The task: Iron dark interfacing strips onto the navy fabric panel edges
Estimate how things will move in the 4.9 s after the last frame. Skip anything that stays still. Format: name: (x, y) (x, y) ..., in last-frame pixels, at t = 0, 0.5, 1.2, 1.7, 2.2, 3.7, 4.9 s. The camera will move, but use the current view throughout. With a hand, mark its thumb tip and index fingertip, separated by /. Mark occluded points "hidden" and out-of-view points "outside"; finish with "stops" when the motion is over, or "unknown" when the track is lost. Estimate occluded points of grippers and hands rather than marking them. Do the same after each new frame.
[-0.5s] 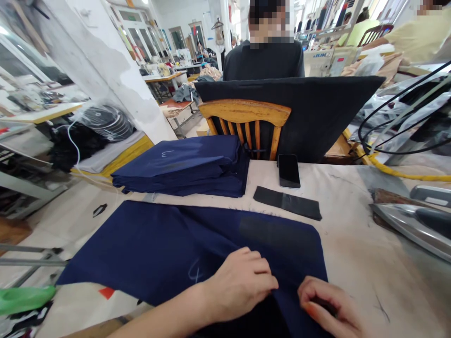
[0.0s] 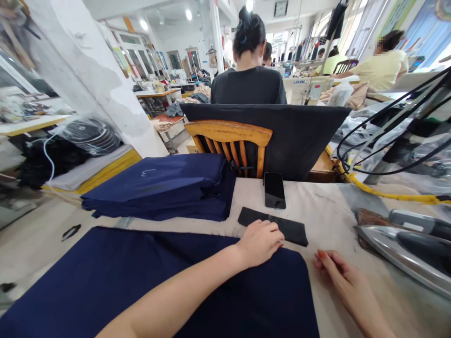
navy fabric panel: (159, 282) (159, 282) (159, 282) (159, 282) (159, 282) (166, 308) (161, 281)
dark interfacing strip: hidden (274, 224) (180, 204) (247, 328) (262, 304) (261, 276) hidden
left hand: (283, 243)/(281, 243) (286, 223)/(287, 228) (168, 196)/(179, 193) (233, 327)/(237, 329) (230, 299)/(246, 282) outside (290, 226)/(292, 230)
right hand: (319, 255)/(316, 263) (315, 240)/(311, 246) (295, 249)/(291, 240) (275, 300)/(259, 294) unknown

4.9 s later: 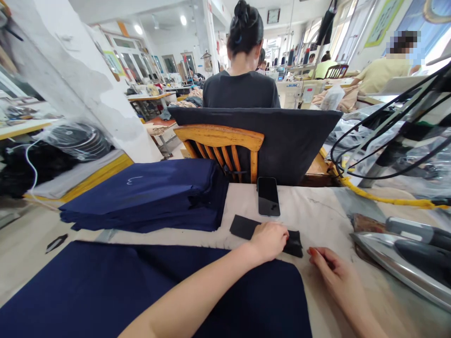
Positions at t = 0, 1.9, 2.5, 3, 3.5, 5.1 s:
navy fabric panel: (151, 291) (151, 291) (151, 291) (140, 330) (139, 330) outside
dark interfacing strip: (268, 235) (261, 291) (259, 281) (257, 290) (257, 290) hidden
left hand: (285, 236)/(287, 241) (224, 278)/(229, 264) (215, 270)/(220, 249) outside outside/(252, 337) (108, 239)/(126, 229)
right hand: (311, 253)/(309, 256) (297, 308)/(306, 318) (302, 300)/(314, 306) unknown

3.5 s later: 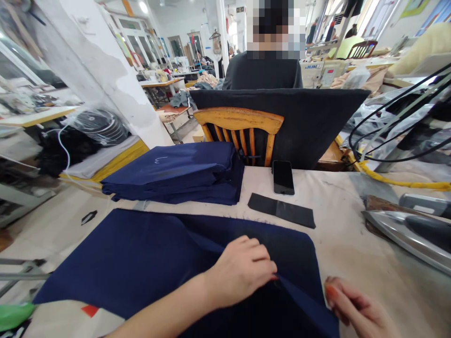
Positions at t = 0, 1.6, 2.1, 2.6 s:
navy fabric panel: (180, 269) (171, 264) stops
dark interfacing strip: hidden (192, 203) (267, 300) (279, 262)
left hand: (278, 275)/(273, 272) (166, 190)/(176, 186) (246, 304)/(256, 308) (249, 250)/(251, 245)
right hand: (331, 282)/(337, 307) (308, 227)/(302, 222) (269, 308)/(261, 294) (315, 265)/(314, 275)

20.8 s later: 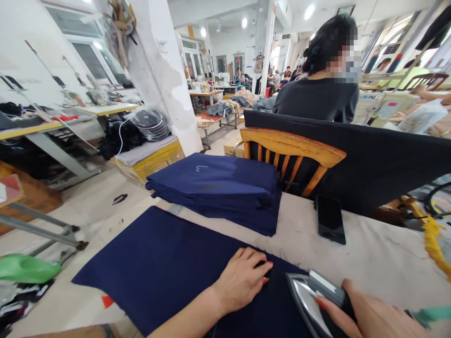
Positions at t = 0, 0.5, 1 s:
left hand: (267, 279)/(273, 266) (245, 249)/(249, 235) (237, 238)/(239, 229)

